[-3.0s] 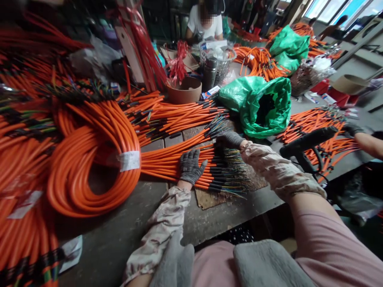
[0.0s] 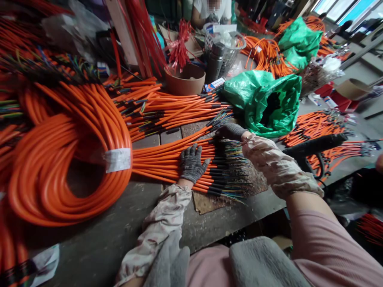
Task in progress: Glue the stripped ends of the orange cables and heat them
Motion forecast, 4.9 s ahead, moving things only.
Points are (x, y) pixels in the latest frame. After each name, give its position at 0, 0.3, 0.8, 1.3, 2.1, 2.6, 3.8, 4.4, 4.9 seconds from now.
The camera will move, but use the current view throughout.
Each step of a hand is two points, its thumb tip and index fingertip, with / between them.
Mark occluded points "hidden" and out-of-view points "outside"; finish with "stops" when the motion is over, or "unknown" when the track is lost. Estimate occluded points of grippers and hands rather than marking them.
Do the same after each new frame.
right hand: (218, 133)/(217, 133) (215, 128)/(211, 125) (217, 131)/(216, 130) (213, 130)/(212, 130) (213, 130)/(211, 130) (212, 125)/(212, 124) (216, 129)/(214, 129) (217, 127)/(214, 127) (212, 124)/(210, 126)

